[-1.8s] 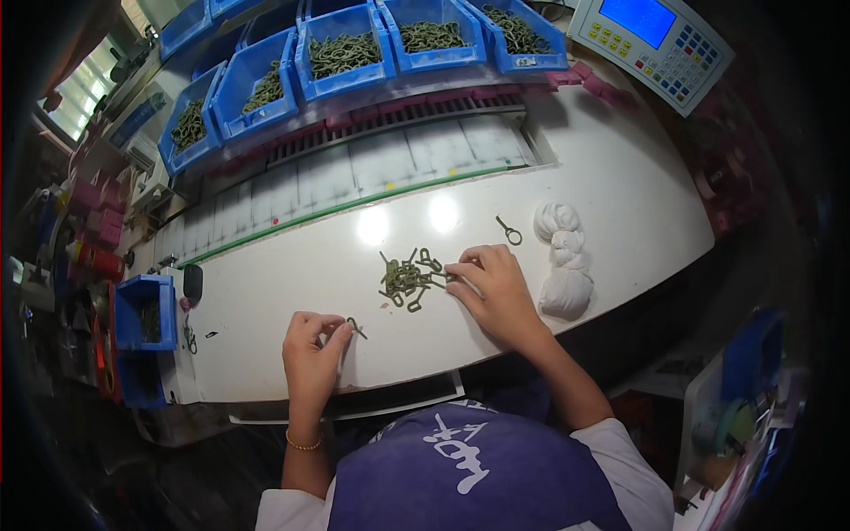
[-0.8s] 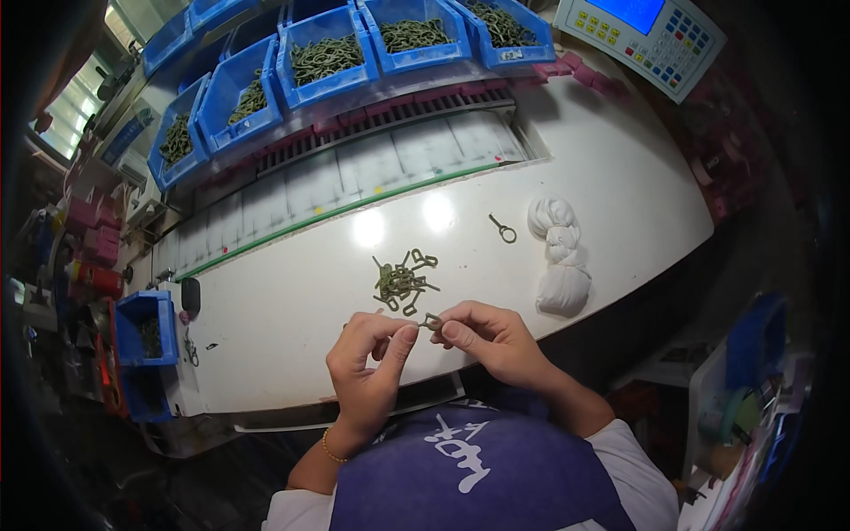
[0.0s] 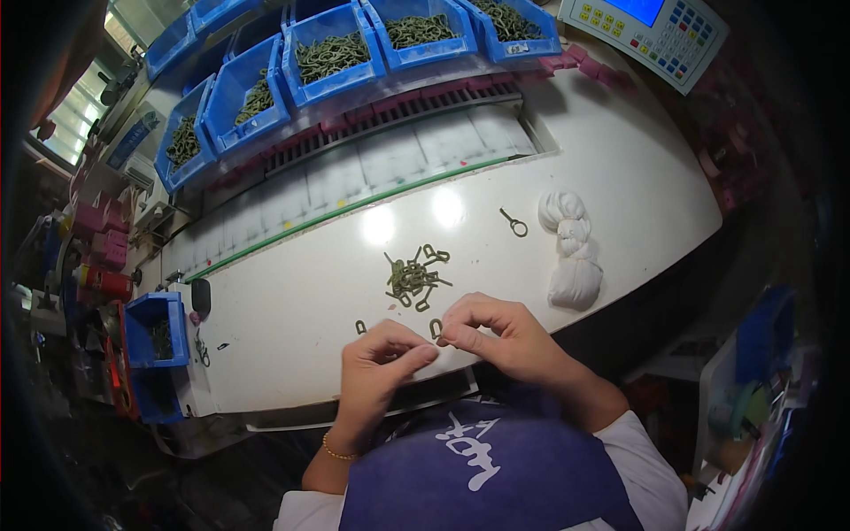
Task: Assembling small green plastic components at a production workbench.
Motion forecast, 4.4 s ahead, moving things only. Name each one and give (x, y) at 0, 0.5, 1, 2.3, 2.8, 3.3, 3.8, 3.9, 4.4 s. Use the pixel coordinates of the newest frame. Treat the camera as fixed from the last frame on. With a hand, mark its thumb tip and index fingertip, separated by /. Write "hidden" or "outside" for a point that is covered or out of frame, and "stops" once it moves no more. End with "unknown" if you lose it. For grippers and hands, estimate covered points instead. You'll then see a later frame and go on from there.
green plastic loop pin: (436, 329) (415, 346) (415, 350) (362, 347) (334, 338) stops
green plastic loop pin: hidden hidden hidden (428, 292) (406, 330) (401, 336) (397, 340) (397, 340) (402, 351)
left hand: (432, 349)/(432, 337) (415, 348)/(425, 326) (408, 348)/(417, 332) (359, 340)/(357, 338) (393, 344)/(394, 323) (388, 339)/(401, 342) (385, 344)/(397, 348) (384, 346)/(395, 349) (389, 355)/(394, 350)
right hand: (450, 332)/(442, 337) (432, 346)/(433, 351) (432, 355)/(432, 357) (444, 312)/(450, 305) (426, 331)/(431, 318) (421, 343)/(428, 323) (418, 350)/(425, 325) (419, 352)/(425, 325) (420, 363)/(425, 329)

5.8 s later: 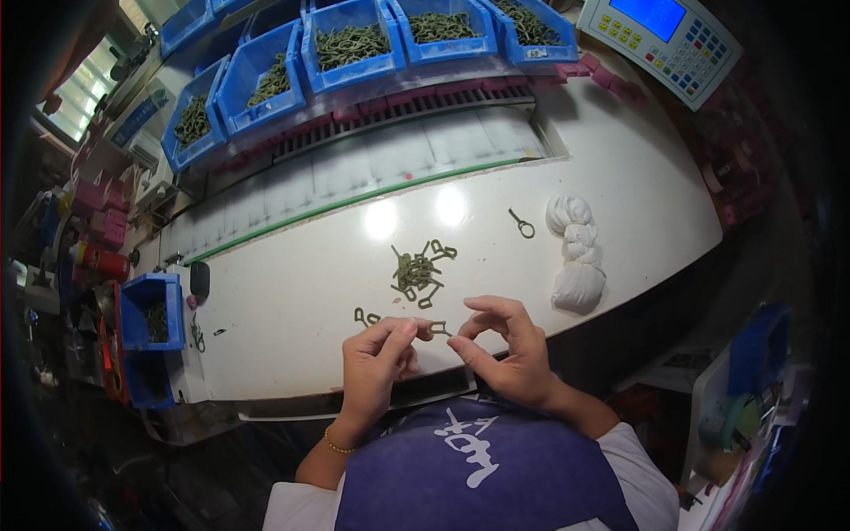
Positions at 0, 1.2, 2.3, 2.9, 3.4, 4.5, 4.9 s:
green plastic loop pin: (440, 328) (381, 319) hidden hidden hidden hidden hidden
green plastic loop pin: hidden (449, 244) (422, 332) (422, 327) (418, 327) (354, 323) hidden
green plastic loop pin: hidden hidden hidden hidden hidden (426, 260) (412, 298)
left hand: (405, 322)/(423, 326) (366, 314)/(361, 311) (407, 336)/(420, 337) (404, 329)/(418, 329) (400, 329)/(416, 328) (351, 306)/(345, 304) (407, 317)/(412, 302)
right hand: (456, 347)/(468, 302) (463, 254)/(467, 244) (448, 341)/(457, 326) (450, 339)/(455, 327) (446, 341)/(453, 333) (436, 252)/(435, 247) (437, 312)/(438, 302)

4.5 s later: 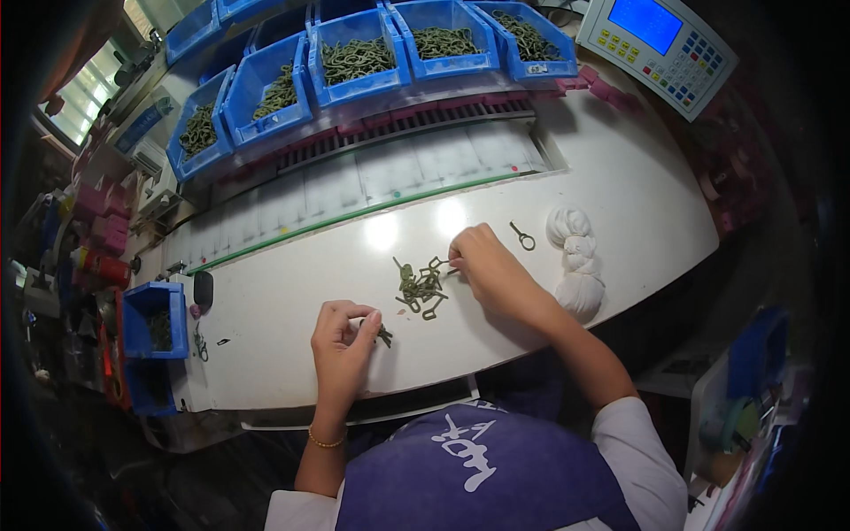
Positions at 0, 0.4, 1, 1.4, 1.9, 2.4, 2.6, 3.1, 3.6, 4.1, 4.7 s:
green plastic loop pin: (446, 273) (440, 308) (449, 338) (443, 334) (435, 338) (436, 340) (439, 343) (441, 349) (445, 350) hidden hidden
left hand: (378, 316)/(372, 314) (435, 325)/(438, 312) (438, 341)/(448, 330) (429, 341)/(442, 336) (423, 343)/(431, 338) (427, 350)/(430, 341) (426, 351)/(429, 343) (427, 350)/(433, 354) (428, 349)/(436, 356) (396, 433)/(391, 431) (350, 378)/(368, 369)
right hand: (455, 266)/(455, 261) (462, 320)/(465, 311) (469, 356)/(476, 343) (470, 348)/(475, 329) (462, 349)/(464, 330) (461, 350)/(464, 326) (461, 352)/(463, 325) (466, 368)/(469, 335) (472, 367)/(474, 334) (417, 284)/(388, 282) (402, 343)/(392, 340)

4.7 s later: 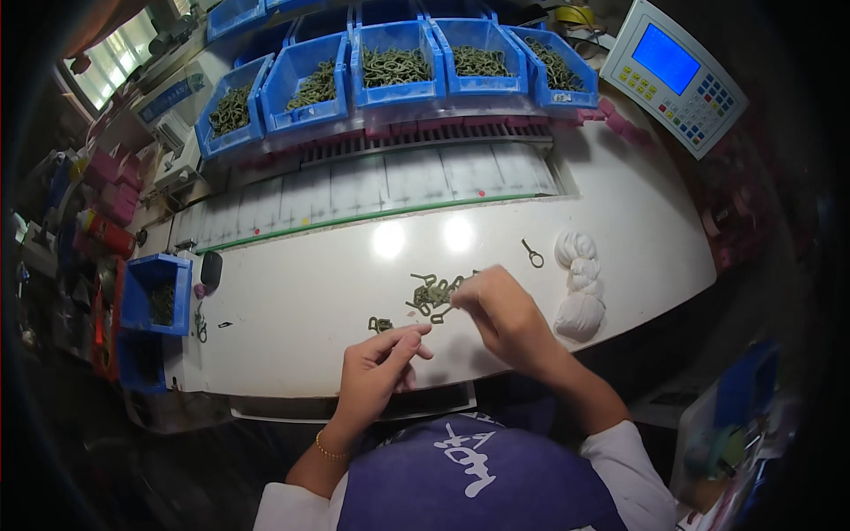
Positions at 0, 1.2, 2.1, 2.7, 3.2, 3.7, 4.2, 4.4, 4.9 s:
right hand: (465, 306)/(462, 299) (462, 341)/(460, 319) (454, 345)/(455, 312) (456, 346)/(458, 309) (459, 343)/(460, 303) (458, 347)/(460, 303) (463, 351)/(466, 307) (465, 351)/(468, 307) (453, 338)/(454, 302)

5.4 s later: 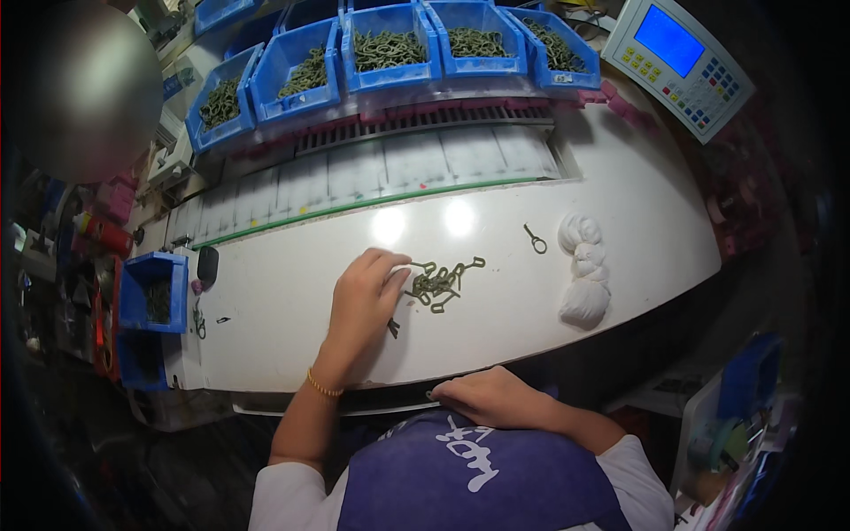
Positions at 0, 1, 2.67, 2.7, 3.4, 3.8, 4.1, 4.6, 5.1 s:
green plastic loop pin: (432, 394) (525, 311) (514, 331) (514, 331) (435, 308) hidden hidden hidden hidden
green plastic loop pin: hidden hidden hidden hidden hidden (470, 272) (475, 297) (485, 310) (489, 308)
left hand: (408, 275)/(405, 264) (513, 318)/(513, 300) (494, 325)/(504, 332) (495, 325)/(504, 332) (434, 314)/(428, 312) (415, 302)/(409, 304) (458, 302)/(466, 299) (467, 307)/(474, 318) (466, 307)/(470, 320)
right hand: (448, 404)/(440, 391) (536, 313)/(522, 325) (538, 342)/(532, 342) (538, 342)/(532, 342) (515, 287)/(515, 275) (486, 279)/(484, 262) (500, 286)/(488, 279) (509, 312)/(502, 302) (508, 314)/(514, 306)

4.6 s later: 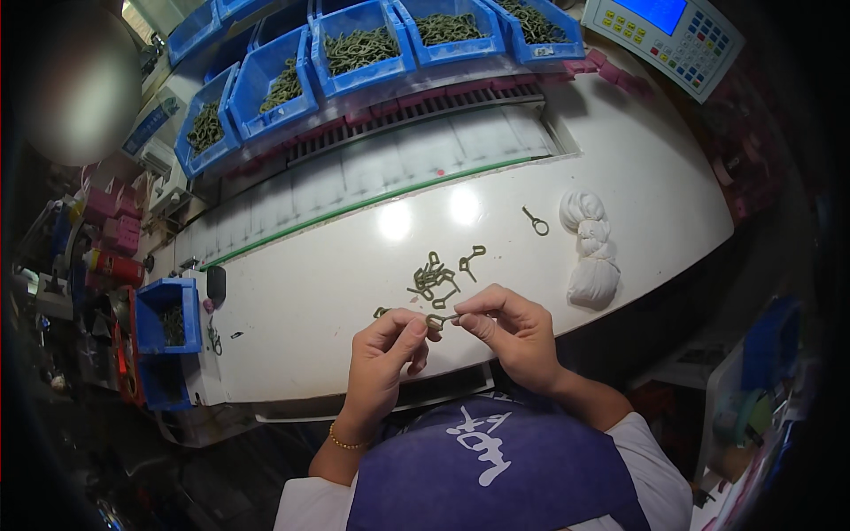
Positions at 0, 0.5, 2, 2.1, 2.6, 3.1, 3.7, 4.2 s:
green plastic loop pin: (438, 321) (440, 319) (418, 309) hidden hidden hidden hidden hidden
green plastic loop pin: (465, 265) (465, 265) (481, 260) (475, 267) (452, 314) (452, 321) (460, 313) (460, 316)
left hand: (417, 319)/(429, 329) (415, 319)/(425, 332) (413, 308)/(402, 312) (408, 303)/(399, 309) (453, 318)/(460, 320) (454, 326)/(460, 326) (459, 321)/(465, 315) (459, 316)/(467, 313)
right hand: (464, 323)/(457, 312) (461, 325)/(466, 318) (506, 269)/(514, 264) (502, 267)/(511, 260) (481, 323)/(488, 315) (485, 331)/(489, 318) (493, 329)/(499, 324) (492, 332)/(499, 328)

